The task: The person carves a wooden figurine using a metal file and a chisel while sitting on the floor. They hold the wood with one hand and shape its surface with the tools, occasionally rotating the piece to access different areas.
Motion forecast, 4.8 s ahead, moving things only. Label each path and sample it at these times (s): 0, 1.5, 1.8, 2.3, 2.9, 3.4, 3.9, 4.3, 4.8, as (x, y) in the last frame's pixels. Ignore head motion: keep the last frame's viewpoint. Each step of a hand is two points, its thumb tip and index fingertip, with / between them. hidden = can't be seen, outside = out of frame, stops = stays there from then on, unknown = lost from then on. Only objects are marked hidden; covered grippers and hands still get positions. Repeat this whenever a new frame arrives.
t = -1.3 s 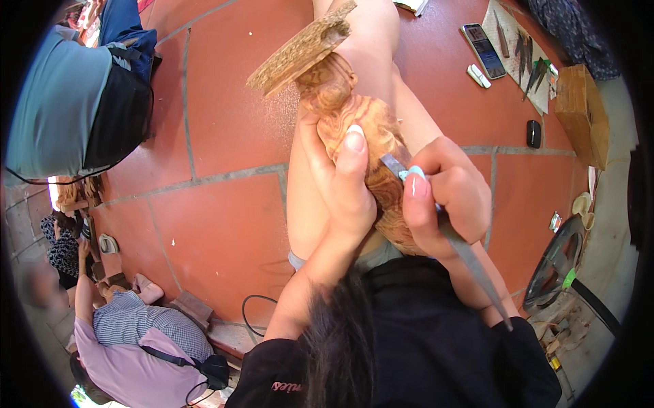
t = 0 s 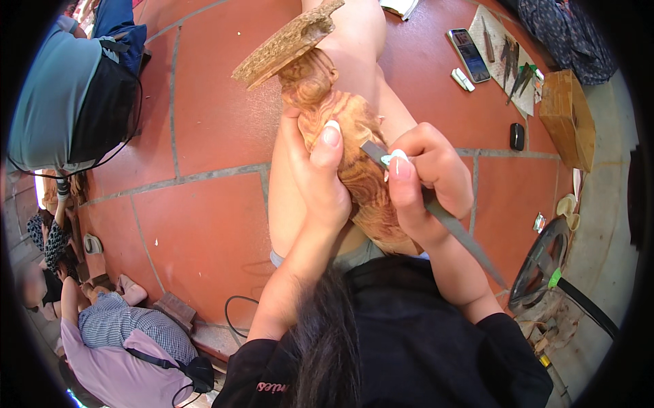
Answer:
carved wooden figurine: (345, 131) (339, 144) (343, 152) (332, 147) (339, 151) (349, 154) (343, 151) stops
flat tapered metal chisel: (434, 209) (452, 201) (454, 200) (453, 194) (451, 188) (458, 182) (458, 196) (446, 211) (451, 204)
left hand: (324, 128)/(318, 99) (299, 137)/(336, 108) (303, 140)/(339, 113) (291, 139)/(327, 111) (294, 142)/(337, 114) (302, 146)/(345, 117) (301, 147)/(343, 111) (301, 147)/(334, 105) (302, 140)/(340, 104)

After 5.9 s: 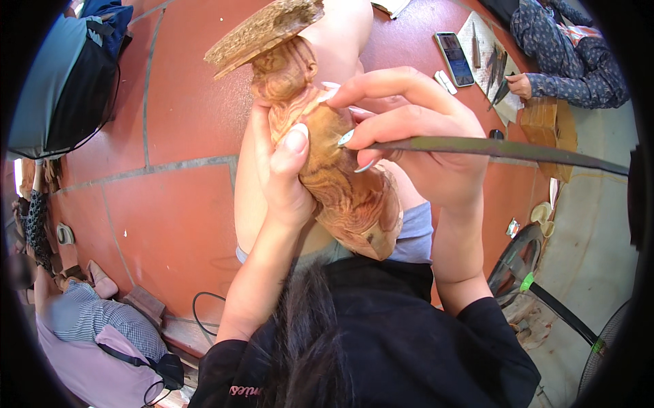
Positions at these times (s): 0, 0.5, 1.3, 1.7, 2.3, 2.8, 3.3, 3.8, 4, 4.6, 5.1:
carved wooden figurine: (322, 148) (321, 149) (325, 145) (321, 143) (317, 137) (327, 153) (489, 196) (519, 261) (514, 291) (521, 301) (466, 278)
flat tapered metal chisel: (480, 147) (481, 124) (479, 130) (459, 180) (419, 215) (471, 169) (549, 253) (575, 275) (573, 302) (571, 335) (601, 295)
left hand: (291, 130)/(296, 76) (282, 128)/(296, 80) (284, 132)/(296, 85) (273, 130)/(298, 88) (298, 128)/(284, 82) (359, 154)/(293, 85) (493, 234)/(491, 169) (499, 275)/(556, 237) (493, 305)/(544, 269) (494, 300)/(524, 263) (353, 366)/(372, 141)
right hand: (360, 148)/(353, 134) (360, 127)/(352, 130) (420, 115)/(417, 98) (379, 164)/(394, 147) (356, 158)/(370, 159) (474, 146)/(449, 160) (549, 235)/(524, 213) (574, 282)/(567, 212) (567, 311)/(569, 238) (564, 347)/(579, 264) unknown

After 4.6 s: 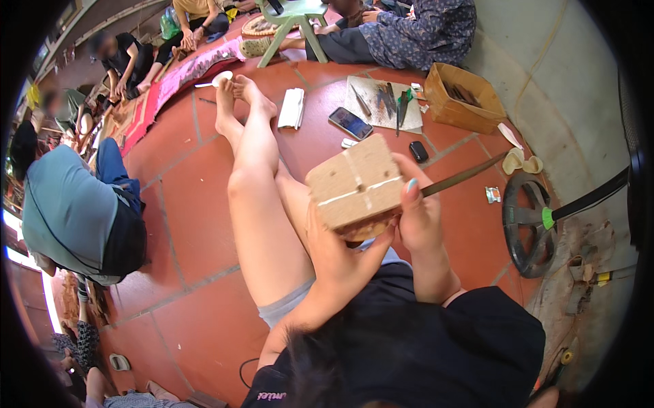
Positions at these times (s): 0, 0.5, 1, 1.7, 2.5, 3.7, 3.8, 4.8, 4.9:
carved wooden figurine: (356, 204) (272, 203) (249, 218) (246, 211) (245, 212) (249, 215) (248, 219) (254, 210) (253, 210)
flat tapered metal chisel: (450, 182) (357, 146) (281, 195) (275, 210) (278, 215) (287, 171) (284, 170) (274, 224) (274, 225)
left hand: (385, 227)/(354, 190) (233, 224)/(227, 186) (219, 250)/(219, 206) (219, 244)/(217, 203) (216, 246)/(217, 205) (207, 225)/(216, 193) (205, 227)/(214, 195) (214, 236)/(215, 204) (212, 237)/(215, 204)
right hand: (410, 189)/(378, 154) (365, 116)/(293, 136) (258, 200)/(256, 193) (254, 219)/(253, 210) (255, 220)/(257, 214) (248, 185)/(256, 187) (247, 185)/(254, 186) (255, 217)/(255, 207) (254, 218)/(254, 208)

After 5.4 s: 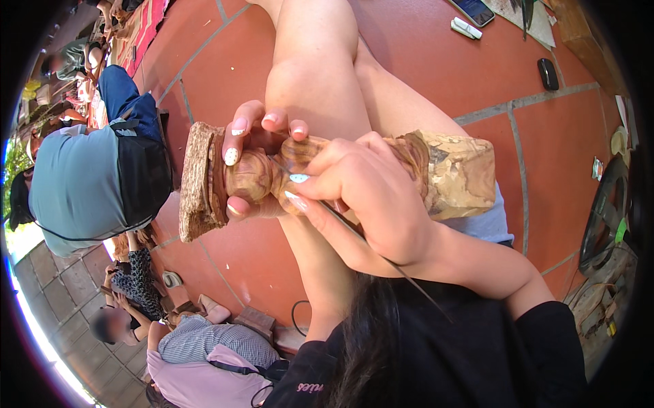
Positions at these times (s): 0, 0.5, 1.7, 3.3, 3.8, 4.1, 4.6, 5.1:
carved wooden figurine: (312, 163) (311, 162) (311, 163) (327, 158) (304, 172) (296, 177) (292, 182) (294, 190)
flat tapered metal chisel: (360, 235) (364, 250) (389, 228) (463, 113) (421, 175) (410, 218) (417, 220) (423, 221)
left hand: (232, 215)/(227, 162) (232, 203)/(233, 149) (219, 205)/(231, 144) (223, 184)/(254, 125) (229, 203)/(255, 152) (236, 203)/(257, 151) (232, 193)/(264, 144) (235, 186)/(268, 141)
right hand: (306, 206)/(309, 200) (304, 212)/(319, 210) (317, 207)/(324, 204) (397, 122)/(387, 110) (340, 188)/(330, 160) (339, 213)/(327, 185) (350, 193)/(324, 183) (345, 194)/(330, 182)

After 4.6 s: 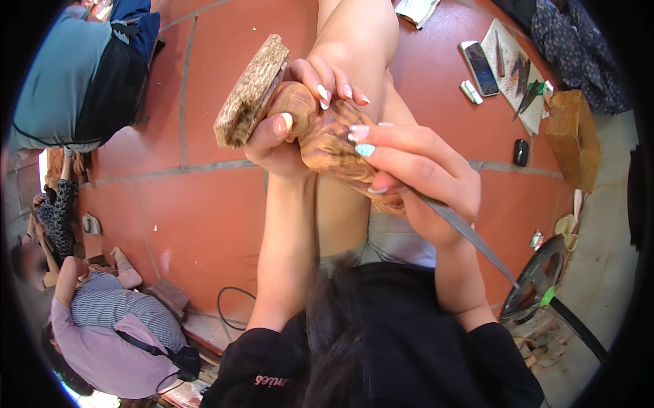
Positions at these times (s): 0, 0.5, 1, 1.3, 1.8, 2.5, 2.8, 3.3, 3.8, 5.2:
carved wooden figurine: (332, 143) (335, 150) (339, 153) (337, 154) (340, 158) stops
flat tapered metal chisel: (441, 209) (444, 212) (446, 209) (443, 204) (441, 200) (441, 206) (443, 203) (439, 208) (449, 202) (458, 203)
left hand: (263, 127)/(315, 97) (280, 119)/(322, 96) (285, 116)/(323, 90) (278, 122)/(318, 96) (281, 119)/(315, 96) (277, 132)/(316, 103) (274, 133)/(314, 105) (275, 128)/(313, 101) (281, 122)/(319, 94) (279, 124)/(319, 96)
right hand: (381, 174)/(371, 154) (373, 174)/(374, 156) (381, 161)/(381, 150) (377, 169)/(376, 159) (372, 166)/(372, 153) (386, 170)/(371, 161) (387, 164)/(376, 157) (376, 177)/(372, 164) (382, 164)/(373, 155) (385, 168)/(377, 156)

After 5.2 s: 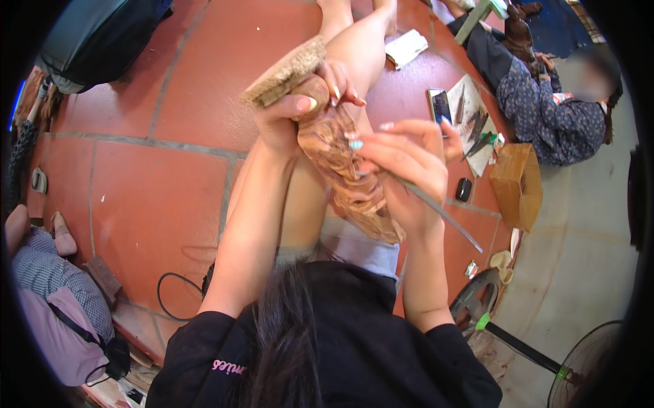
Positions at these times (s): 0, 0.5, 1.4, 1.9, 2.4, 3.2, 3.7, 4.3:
carved wooden figurine: (333, 149) (344, 145) (354, 134) (348, 134) (348, 134) (348, 134) (352, 136) (376, 159)
flat tapered metal chisel: (419, 194) (500, 153) (441, 151) (415, 176) (415, 183) (414, 189) (432, 194) (504, 167)
left hand: (300, 105)/(328, 96) (301, 130)/(331, 94) (313, 113)/(340, 94) (315, 104)/(339, 94) unknown
right hand: (364, 162)/(363, 150) (489, 160)/(516, 127) (424, 138)/(412, 139) (385, 151)/(386, 144) (387, 148)/(379, 150) (386, 150)/(379, 159) (403, 148)/(389, 158) (504, 166)/(491, 169)

